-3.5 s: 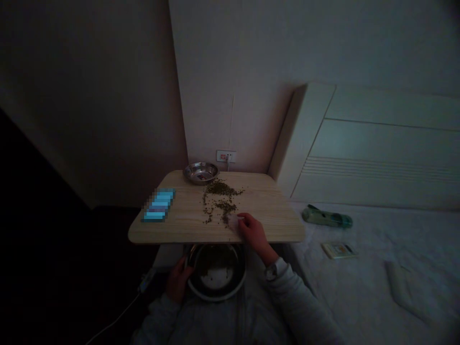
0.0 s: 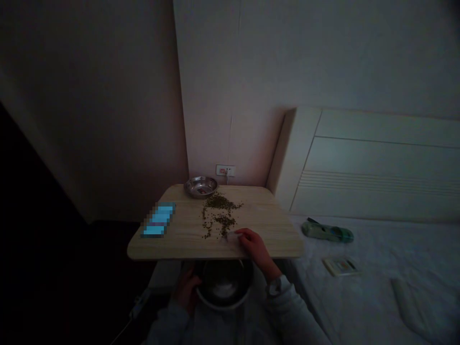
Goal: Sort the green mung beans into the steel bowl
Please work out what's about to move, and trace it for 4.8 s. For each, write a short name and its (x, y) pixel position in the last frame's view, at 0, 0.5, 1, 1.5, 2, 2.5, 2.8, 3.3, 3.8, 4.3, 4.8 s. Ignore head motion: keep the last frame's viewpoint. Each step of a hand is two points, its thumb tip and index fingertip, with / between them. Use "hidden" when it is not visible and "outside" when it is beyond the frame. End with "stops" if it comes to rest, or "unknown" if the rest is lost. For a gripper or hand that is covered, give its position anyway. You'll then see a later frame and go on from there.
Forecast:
translucent plastic scraper: (233, 237) (233, 236) (234, 236) (232, 234) (210, 223) (207, 231) (213, 231) (221, 237) (230, 226) (245, 226) (241, 234)
right hand: (240, 238)/(235, 235) (241, 236)/(236, 233) (241, 235)/(236, 232) (237, 234)/(234, 232) (216, 222)/(211, 220) (217, 227)/(214, 230) (222, 229)/(219, 232) (232, 233)/(227, 237) (238, 224)/(234, 222) (252, 225)/(249, 222) (249, 232)/(244, 229)

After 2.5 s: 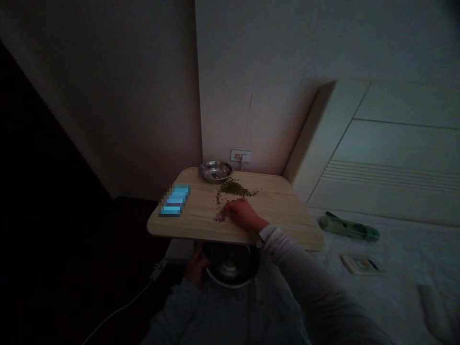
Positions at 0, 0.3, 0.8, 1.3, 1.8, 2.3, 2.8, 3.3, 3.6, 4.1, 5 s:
translucent plastic scraper: (220, 215) (226, 216) (234, 222) (244, 212) (259, 213) (254, 221) (253, 227) (242, 234) (239, 219) stops
left hand: (209, 260)/(209, 242) (210, 260)/(209, 242) (209, 260)/(209, 244) (209, 260)/(208, 243) (210, 260)/(210, 246) (212, 263)/(215, 249) (213, 262)/(217, 248) (211, 261)/(214, 249) stops
right hand: (230, 211)/(227, 214) (235, 213)/(231, 217) (245, 218)/(240, 222) (253, 211)/(248, 208) (267, 213)/(263, 209) (262, 220)/(258, 216) (263, 227)/(258, 223) (250, 234)/(245, 230) (248, 215)/(244, 214) stops

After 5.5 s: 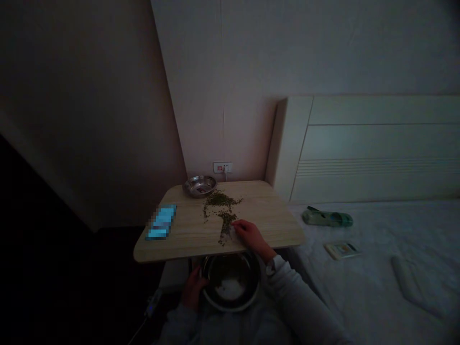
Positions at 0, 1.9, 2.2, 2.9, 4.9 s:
right hand: (236, 227)/(230, 227) (241, 225)/(236, 224) (240, 226)/(235, 225) (238, 228)/(233, 228) (241, 225)/(239, 220)

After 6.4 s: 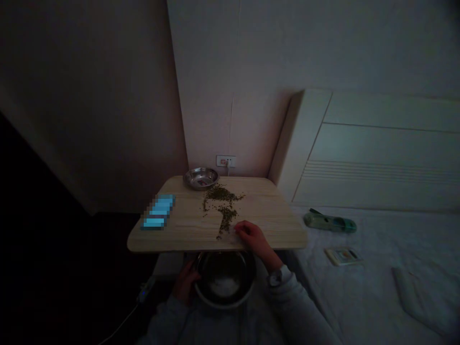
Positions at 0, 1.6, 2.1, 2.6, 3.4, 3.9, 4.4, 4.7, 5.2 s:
translucent plastic scraper: (230, 234) (235, 238) (230, 240) (230, 237) (220, 240) (230, 232) (243, 209) (238, 211) (234, 218)
right hand: (238, 233)/(236, 233) (242, 235)/(239, 237) (239, 238)/(235, 240) (239, 236)/(235, 235) (231, 236)/(226, 230) (237, 232)/(232, 228) (249, 209)/(247, 203) (245, 211)/(242, 206) (242, 220)/(239, 214)

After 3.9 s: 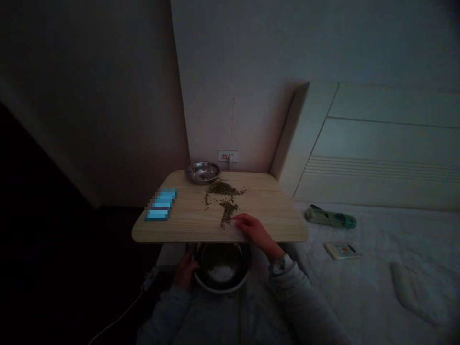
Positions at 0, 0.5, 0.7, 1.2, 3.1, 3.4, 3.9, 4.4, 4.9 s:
translucent plastic scraper: (230, 223) (244, 202) (238, 204) (235, 210) (240, 212) stops
large steel bowl: (222, 265) (224, 267) (223, 266) (224, 265) (224, 265) (226, 264) (227, 260) (227, 261) (214, 258)
small pile of green mung beans: (228, 210) (228, 210) (228, 210) (226, 216) (223, 221) stops
right hand: (237, 223)/(233, 220) (250, 201)/(247, 196) (245, 203)/(242, 198) (242, 212)/(239, 207) (249, 212)/(246, 208) stops

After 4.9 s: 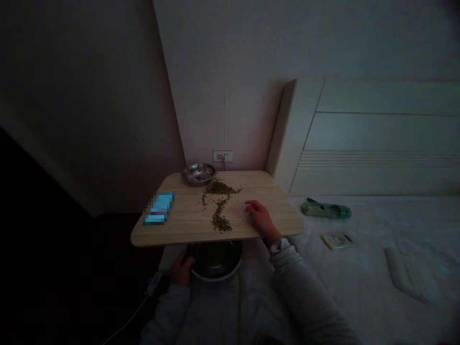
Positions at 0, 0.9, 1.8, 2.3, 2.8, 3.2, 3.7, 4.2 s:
translucent plastic scraper: (239, 208) (240, 208) (240, 209) (240, 208) (239, 215) (231, 220) stops
large steel bowl: (215, 257) (218, 259) (218, 259) (221, 265) (223, 271) (220, 263) stops
right hand: (248, 208)/(245, 204) (248, 207)/(245, 204) (249, 208)/(245, 204) (248, 207)/(245, 203) (242, 210)/(239, 206) (240, 217)/(236, 215) (239, 220)/(234, 218) (240, 223)/(235, 222)

